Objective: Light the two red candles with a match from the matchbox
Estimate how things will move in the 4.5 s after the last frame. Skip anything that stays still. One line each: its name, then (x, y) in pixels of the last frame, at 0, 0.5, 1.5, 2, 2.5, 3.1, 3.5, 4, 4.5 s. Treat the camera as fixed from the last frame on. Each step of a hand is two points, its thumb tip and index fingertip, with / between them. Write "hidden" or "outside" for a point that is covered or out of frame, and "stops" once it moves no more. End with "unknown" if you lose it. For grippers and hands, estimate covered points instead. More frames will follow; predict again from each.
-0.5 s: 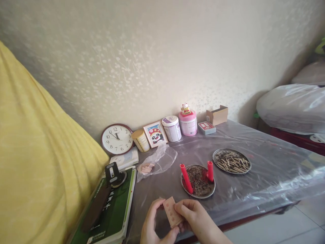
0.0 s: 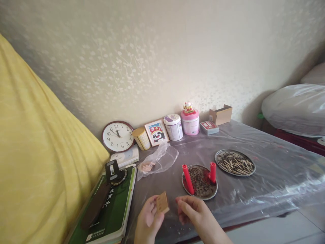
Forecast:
small brown matchbox: (162, 204) (159, 199) (165, 205) (165, 205) (143, 195) stops
wooden match: hidden (178, 200) (176, 205) (175, 209) (179, 196) stops
left hand: (162, 211)/(160, 198) (154, 205)/(160, 198) (162, 210)/(167, 201) (164, 212)/(168, 203) (139, 200)/(145, 195) stops
right hand: (176, 200)/(176, 210) (179, 198)/(176, 202) (181, 206)/(178, 206) (181, 214)/(174, 212) (184, 194)/(181, 194) (185, 192)/(182, 199) (185, 193)/(183, 199) (185, 192)/(182, 195) (185, 192)/(181, 194)

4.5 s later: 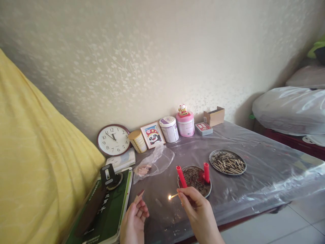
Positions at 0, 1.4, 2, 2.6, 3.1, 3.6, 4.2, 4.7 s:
wooden match: (174, 196) (177, 190) (181, 181) (188, 167) (185, 165) stops
right hand: (179, 193)/(176, 195) (181, 187)/(179, 193) (187, 180)/(184, 181) (196, 170)/(195, 170) (192, 167)/(190, 170) (190, 166)/(189, 169) (190, 166)/(189, 171) (193, 166)/(191, 171)

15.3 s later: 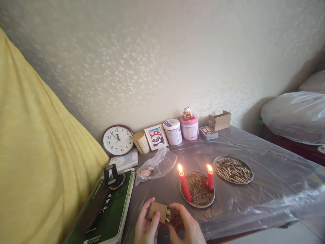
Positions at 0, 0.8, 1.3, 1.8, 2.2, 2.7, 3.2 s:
small brown matchbox: (159, 213) (161, 216) (158, 214) (160, 214) (159, 214) (166, 214) (167, 214)
wooden match: hidden hidden (170, 213) (170, 211) (173, 205) (172, 207) (170, 209)
left hand: (158, 210)/(152, 199) (165, 212)/(158, 202) (161, 209)/(155, 202) (162, 211)/(158, 203) (160, 211)/(157, 202) (165, 215)/(163, 205) (162, 212)/(172, 208)
right hand: (172, 230)/(167, 210) (180, 220)/(173, 220) (179, 211)/(176, 219) (173, 210)/(174, 219) (176, 206)/(175, 212) (176, 206)/(175, 214) (174, 209)/(174, 216)

